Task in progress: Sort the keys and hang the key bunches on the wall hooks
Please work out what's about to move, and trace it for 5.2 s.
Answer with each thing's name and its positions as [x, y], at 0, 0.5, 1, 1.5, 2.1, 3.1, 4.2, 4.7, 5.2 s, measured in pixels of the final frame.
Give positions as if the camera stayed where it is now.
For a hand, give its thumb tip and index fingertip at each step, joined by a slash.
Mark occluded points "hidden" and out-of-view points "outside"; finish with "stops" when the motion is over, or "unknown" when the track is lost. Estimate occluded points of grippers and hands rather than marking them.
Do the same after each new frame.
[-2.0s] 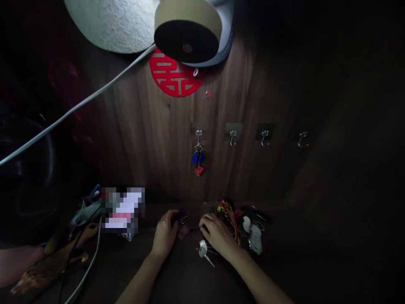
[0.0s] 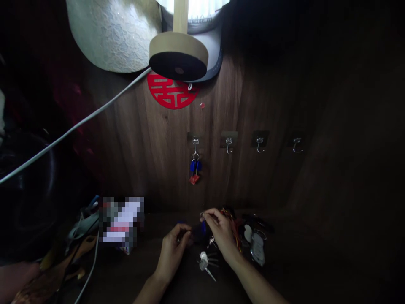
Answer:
key bunch with round blue fob: [203, 226] [201, 168] [198, 163] [195, 166] stops
key bunch with dark blue fob and metal clip: [179, 232] [179, 232] [179, 232] [179, 232] [179, 232] [183, 236] [183, 247] [191, 237] [203, 202]
left hand: [191, 232]/[191, 232] [175, 222]/[175, 222] [174, 222]/[175, 222] [174, 222]/[174, 222] [173, 225]/[176, 223] [178, 231]/[179, 237] [185, 227]/[182, 239] [182, 223]/[183, 233] [183, 227]/[183, 234]
right hand: [203, 213]/[203, 218] [202, 159]/[201, 162] [199, 153]/[199, 157] [200, 167]/[201, 169] [199, 206]/[198, 209] [193, 236]/[189, 239] [187, 248]/[179, 242] [198, 224]/[194, 227] [206, 194]/[202, 189]

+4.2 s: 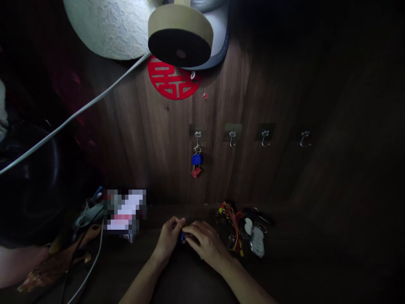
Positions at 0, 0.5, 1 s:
key bunch with dark blue fob and metal clip: [184, 236] [192, 228] [205, 194]
right hand: [187, 238]/[180, 233] [199, 216]/[195, 219] [207, 186]/[204, 182]

